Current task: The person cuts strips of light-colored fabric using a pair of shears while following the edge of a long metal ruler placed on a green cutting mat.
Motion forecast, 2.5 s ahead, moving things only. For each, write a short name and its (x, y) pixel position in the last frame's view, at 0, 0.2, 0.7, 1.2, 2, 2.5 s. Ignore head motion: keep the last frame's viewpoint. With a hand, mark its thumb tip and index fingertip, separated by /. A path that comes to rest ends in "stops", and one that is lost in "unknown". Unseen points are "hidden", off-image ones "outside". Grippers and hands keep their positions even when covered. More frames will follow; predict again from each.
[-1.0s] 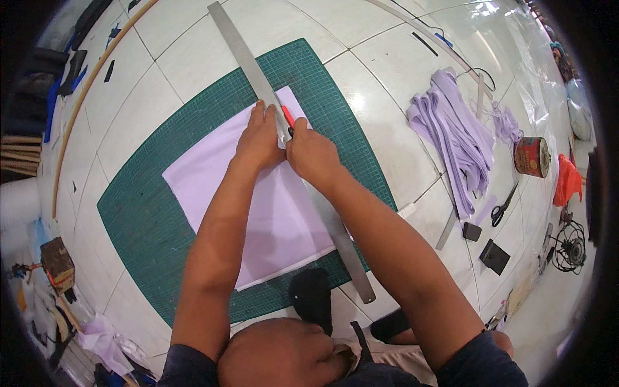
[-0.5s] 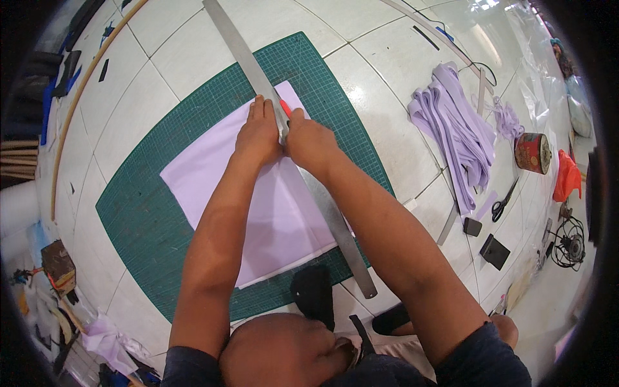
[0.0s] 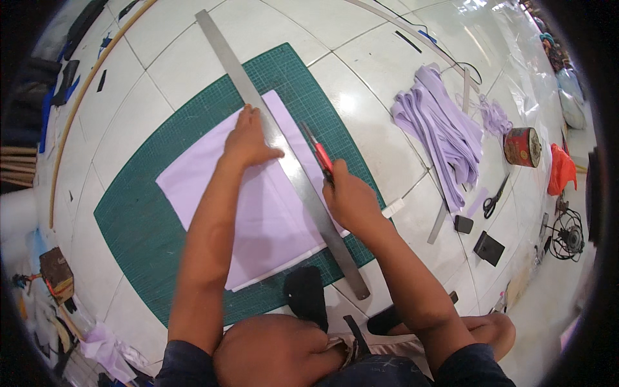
red utility knife: (323, 158) (352, 183) (375, 155) (440, 196) (490, 166) (474, 198)
folded lavender fabric strip: (308, 161) (310, 164) (345, 141) (404, 136) (485, 149) (446, 144)
left hand: (278, 149)/(254, 107) (274, 105)/(256, 90) (361, 82)/(349, 78) (412, 61)/(400, 55) (529, 142)/(521, 132) (446, 96)/(437, 88)
right hand: (329, 183)/(337, 178) (347, 205)/(357, 203) (337, 172)/(362, 154) (412, 206)/(432, 189) (450, 165)/(466, 159) (454, 203)/(467, 204)

